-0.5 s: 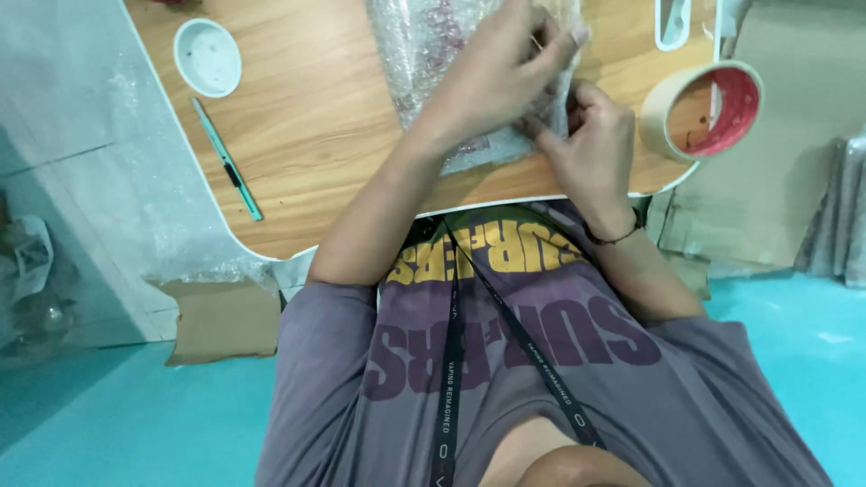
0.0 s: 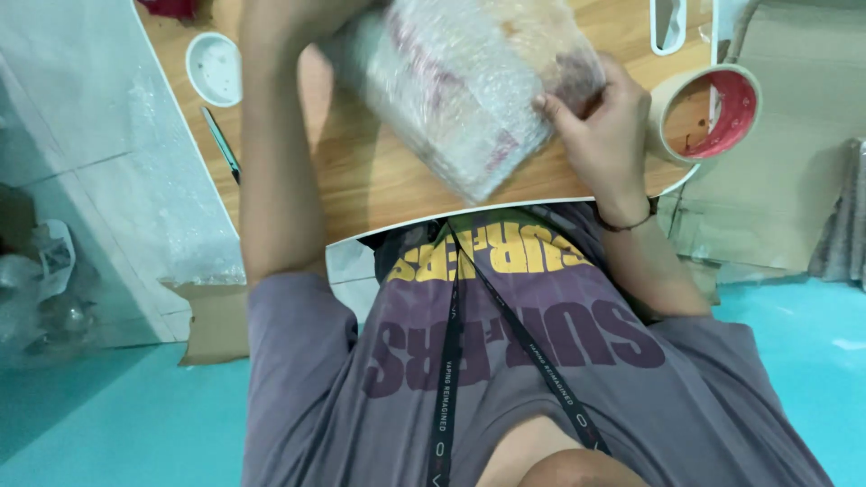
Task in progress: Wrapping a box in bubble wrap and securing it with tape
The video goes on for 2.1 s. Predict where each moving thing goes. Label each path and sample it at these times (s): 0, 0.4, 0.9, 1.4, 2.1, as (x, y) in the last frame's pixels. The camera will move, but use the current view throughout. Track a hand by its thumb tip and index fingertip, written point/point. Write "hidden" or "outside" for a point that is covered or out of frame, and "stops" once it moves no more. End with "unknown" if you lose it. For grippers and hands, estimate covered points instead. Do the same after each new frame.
bubble-wrapped box: (453, 92) (443, 147) (434, 146) (437, 149) (405, 95)
left hand: (371, 19)/(336, 16) (345, 121)/(317, 126) (320, 104)/(314, 129) (314, 102)/(312, 120) (258, 100)/(197, 75)
right hand: (531, 96)/(559, 76) (538, 58)/(548, 39) (557, 30)/(554, 17) (524, 46)/(567, 8) (576, 34)/(641, 13)

